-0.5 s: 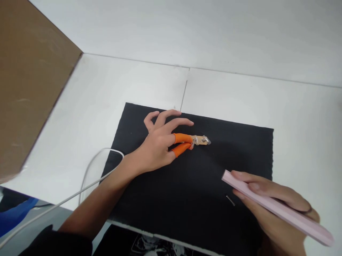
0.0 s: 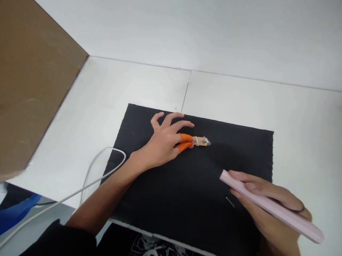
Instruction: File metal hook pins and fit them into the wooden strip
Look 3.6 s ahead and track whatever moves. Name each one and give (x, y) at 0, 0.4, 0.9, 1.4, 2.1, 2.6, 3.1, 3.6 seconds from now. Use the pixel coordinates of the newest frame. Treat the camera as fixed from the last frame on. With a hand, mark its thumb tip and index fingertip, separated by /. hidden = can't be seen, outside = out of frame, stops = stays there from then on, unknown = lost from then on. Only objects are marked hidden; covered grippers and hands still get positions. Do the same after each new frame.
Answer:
pink nail file block: hidden hidden (263, 211) (256, 206) (242, 211) (235, 209) (254, 212) (243, 199)
metal pin with clear tip: (196, 140) (196, 140) (196, 140) (196, 140) (199, 140) (185, 157) (169, 177) (166, 172)
left hand: (190, 141)/(192, 143) (187, 139)/(189, 141) (184, 138)/(189, 142) (185, 139)/(186, 142) (197, 144)/(197, 145) (192, 151)/(200, 153) (170, 179)/(169, 182) (166, 184)/(163, 171)

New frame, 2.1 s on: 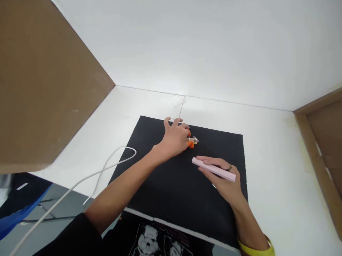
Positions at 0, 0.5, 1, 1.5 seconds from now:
metal pin with clear tip: (191, 139) (181, 150) (170, 162) (168, 160)
left hand: (189, 140)/(189, 141) (186, 143)/(191, 145) (171, 162)/(170, 164) (167, 170)/(166, 159)
right hand: (200, 168)/(202, 164) (199, 170)/(198, 163) (206, 168)/(205, 158) (204, 164)/(204, 156)

